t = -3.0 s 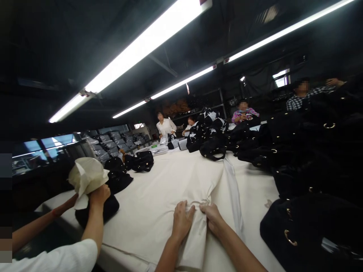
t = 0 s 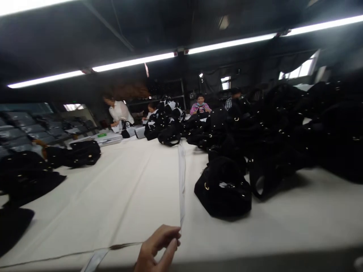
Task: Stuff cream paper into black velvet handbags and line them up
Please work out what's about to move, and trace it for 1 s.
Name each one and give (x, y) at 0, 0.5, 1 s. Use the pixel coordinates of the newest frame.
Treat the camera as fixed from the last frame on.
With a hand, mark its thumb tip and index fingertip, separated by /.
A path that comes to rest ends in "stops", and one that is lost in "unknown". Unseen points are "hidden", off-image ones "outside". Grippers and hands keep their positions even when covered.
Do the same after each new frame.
left hand: (178, 236)/(183, 230) outside outside

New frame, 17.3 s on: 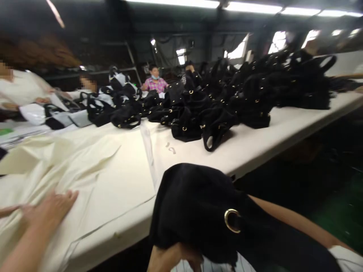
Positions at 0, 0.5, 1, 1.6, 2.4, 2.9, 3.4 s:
black velvet handbag: hidden (196, 217) (205, 231) (204, 223) (178, 174) (167, 164) (184, 177)

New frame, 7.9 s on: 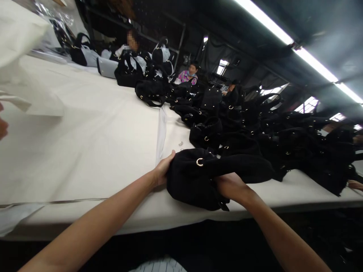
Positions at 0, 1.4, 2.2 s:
right hand: (215, 178)/(208, 183) (213, 169)/(204, 166) (208, 179)/(204, 172)

